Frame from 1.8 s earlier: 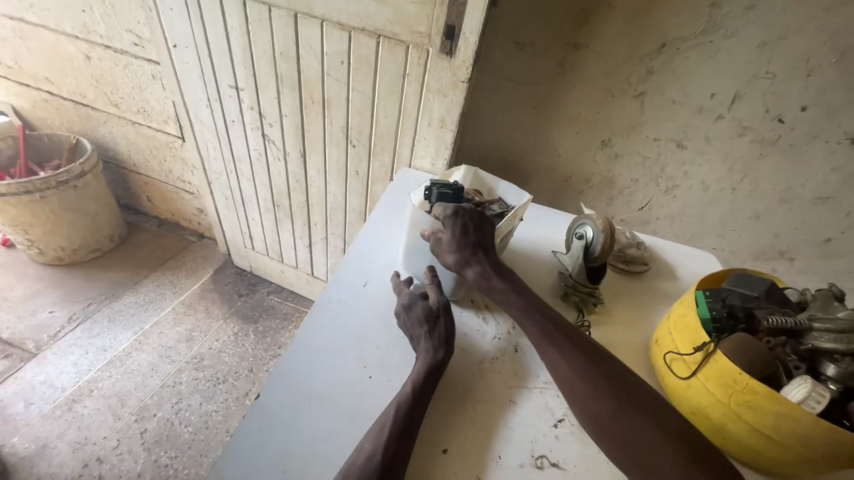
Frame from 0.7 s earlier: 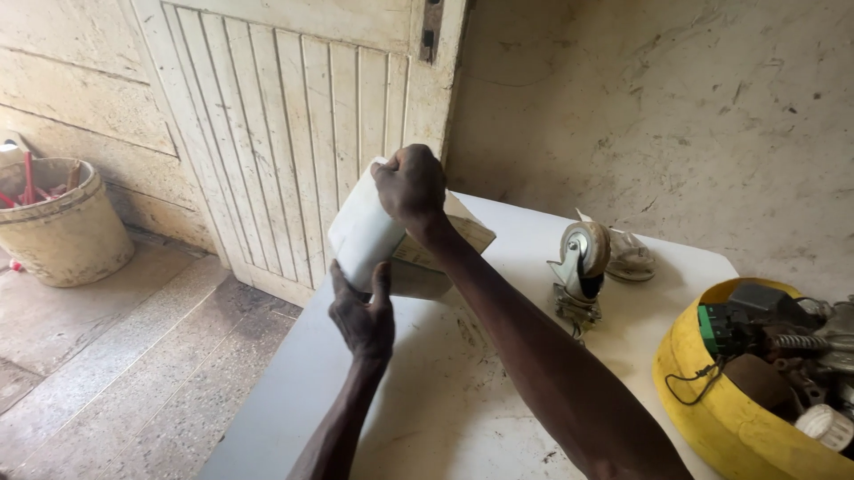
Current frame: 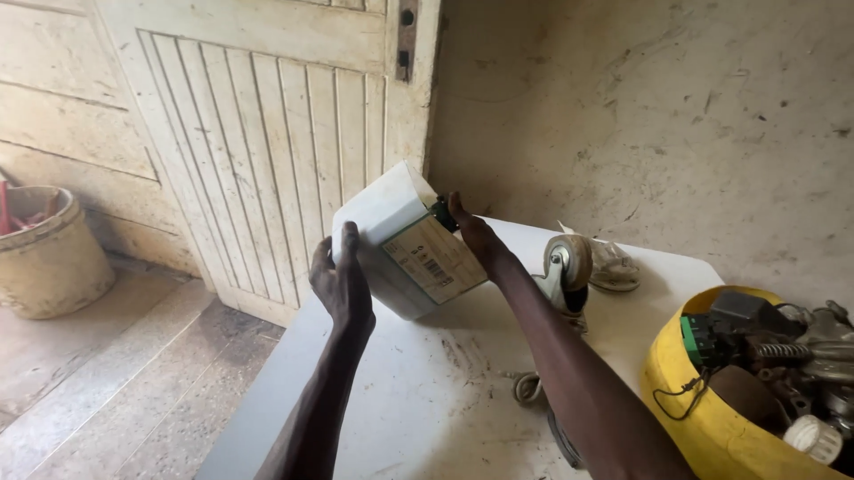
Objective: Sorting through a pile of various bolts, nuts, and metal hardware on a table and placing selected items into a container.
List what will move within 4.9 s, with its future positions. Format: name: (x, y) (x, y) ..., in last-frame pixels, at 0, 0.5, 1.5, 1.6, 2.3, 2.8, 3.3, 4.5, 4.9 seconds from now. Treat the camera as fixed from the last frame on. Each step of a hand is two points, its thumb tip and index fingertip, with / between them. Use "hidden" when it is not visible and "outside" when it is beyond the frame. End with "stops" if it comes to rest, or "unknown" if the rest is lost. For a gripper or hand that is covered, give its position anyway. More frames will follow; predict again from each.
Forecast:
white plastic container with label: (410, 243) (429, 242) (461, 258) (463, 255) (456, 258) (463, 268) (476, 263) (444, 254) (442, 254)
pile of bolts, nuts and hardware: hidden hidden (512, 308) (510, 306) (512, 317) (514, 327) (524, 335) (490, 332) (485, 337)
left hand: (349, 221)/(330, 237) (398, 198)/(374, 189) (439, 200)/(429, 186) (439, 200)/(431, 186) (417, 238)/(410, 245) (386, 260)/(391, 280) (393, 280)/(386, 273) (361, 266)/(389, 258) (358, 263)/(388, 259)
right hand: (419, 173)/(431, 216) (484, 206)/(465, 222) (503, 242)/(511, 255) (497, 249)/(505, 248) (482, 208)/(512, 219) (515, 221)/(517, 226) (550, 221)/(575, 231) (518, 233)/(502, 243) (514, 235)/(500, 246)

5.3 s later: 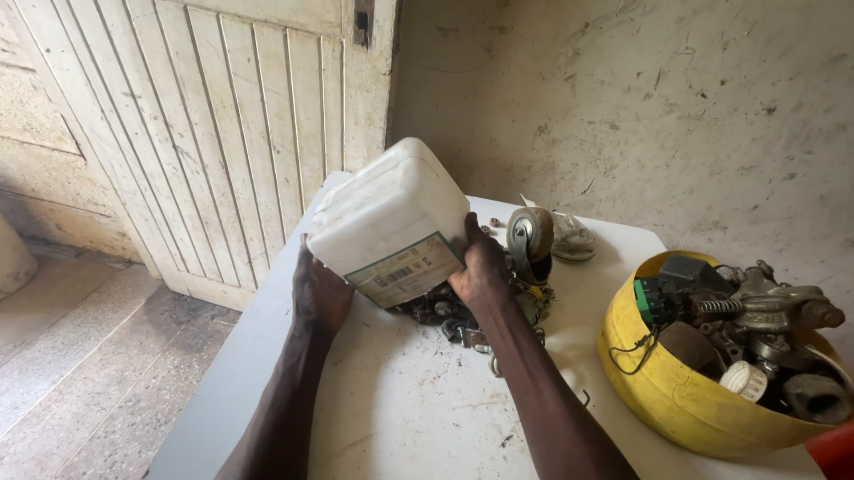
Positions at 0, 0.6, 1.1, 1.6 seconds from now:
white plastic container with label: (390, 223) (368, 226) (357, 231) (390, 219)
pile of bolts, nuts and hardware: (443, 307) (436, 306) (464, 287) (425, 308)
left hand: (301, 222)/(337, 215) (278, 202)/(315, 203) (318, 198)/(345, 219) (300, 208)/(329, 234)
right hand: (469, 202)/(456, 220) (447, 213)/(442, 223) (439, 227)/(434, 237) (443, 232)/(449, 234)

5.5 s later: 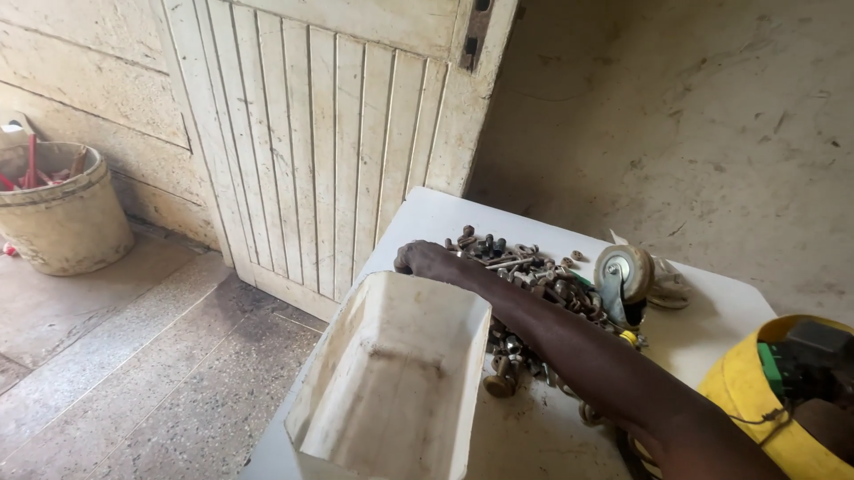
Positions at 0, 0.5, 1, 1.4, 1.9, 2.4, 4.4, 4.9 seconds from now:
white plastic container with label: (394, 380) (394, 380) (394, 380) (394, 380) (394, 380) (394, 380) (466, 201) (469, 200)
pile of bolts, nuts and hardware: (540, 291) (539, 301) (545, 312) stops
right hand: (408, 272)/(406, 281) (418, 257)/(411, 251) (570, 370)/(550, 393) outside/(595, 478) outside/(618, 479) outside unknown

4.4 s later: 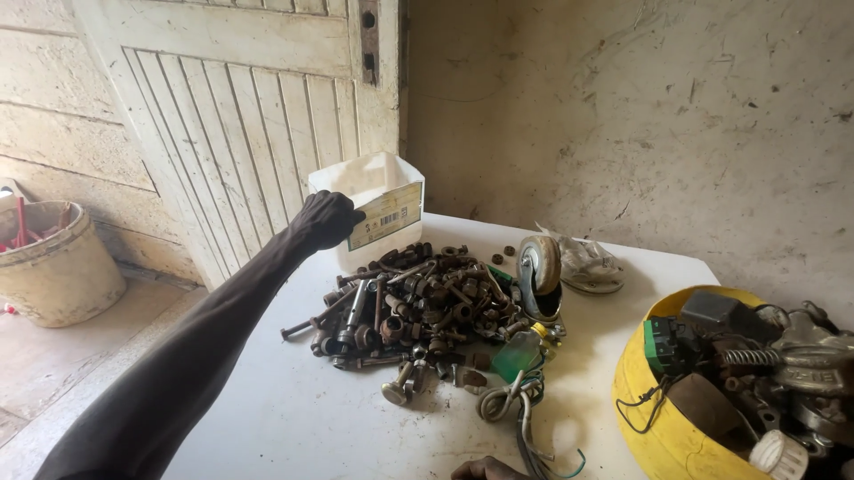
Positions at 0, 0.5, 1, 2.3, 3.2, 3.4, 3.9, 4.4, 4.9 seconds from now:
pile of bolts, nuts and hardware: (420, 309) (420, 309) (424, 306) (407, 328) (420, 318) (425, 316) (425, 316) (425, 316) (413, 329)
long thin bolt: hidden hidden hidden hidden hidden hidden hidden (370, 352) (326, 338)
small rusty nut: hidden hidden hidden (402, 413) (415, 409) (414, 410) (422, 402) (438, 408) hidden
left hand: (358, 218)/(350, 227) (360, 207)/(355, 210) (353, 291)/(355, 291) (302, 355)/(321, 330) (365, 389)/(371, 385) (363, 389)/(364, 391) (366, 381)/(361, 378) (348, 361)/(354, 377) (316, 356)/(319, 346)

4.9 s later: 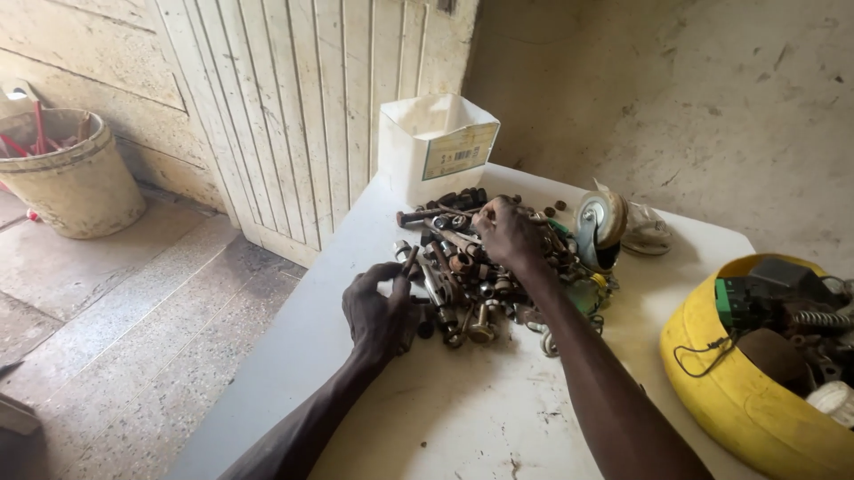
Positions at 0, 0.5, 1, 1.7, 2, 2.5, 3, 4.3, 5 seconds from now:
pile of bolts, nuts and hardware: (478, 264) (492, 258) (488, 259) (470, 277) (480, 288) (493, 295) (491, 295) (503, 287) (504, 289)
small green bottle with yellow cap: (586, 293) (586, 293) (586, 293) (617, 332) (632, 350) hidden hidden (627, 350) (627, 350)
knotted grey electrical cable: (554, 343) (554, 343) (554, 343) (554, 343) (599, 411) (629, 448) (629, 448) hidden hidden
long thin bolt: (410, 261) hidden hidden hidden hidden (423, 251) (427, 252) (425, 254) (413, 260)
left hand: (401, 276)/(402, 268) (418, 258)/(407, 245) (418, 259)/(412, 247) (417, 269)/(418, 255) (417, 270)/(419, 256) (400, 255)/(406, 266) (391, 260)/(382, 247) (419, 290)/(409, 258) (382, 265)/(383, 254)
right hand: (473, 220)/(482, 220) (429, 279)/(435, 256) (421, 306)/(431, 252) (505, 268)/(507, 247) (529, 308)/(530, 274) (588, 330)/(587, 321) (555, 348)/(565, 320) (424, 325)/(417, 315) (453, 374)/(454, 327)

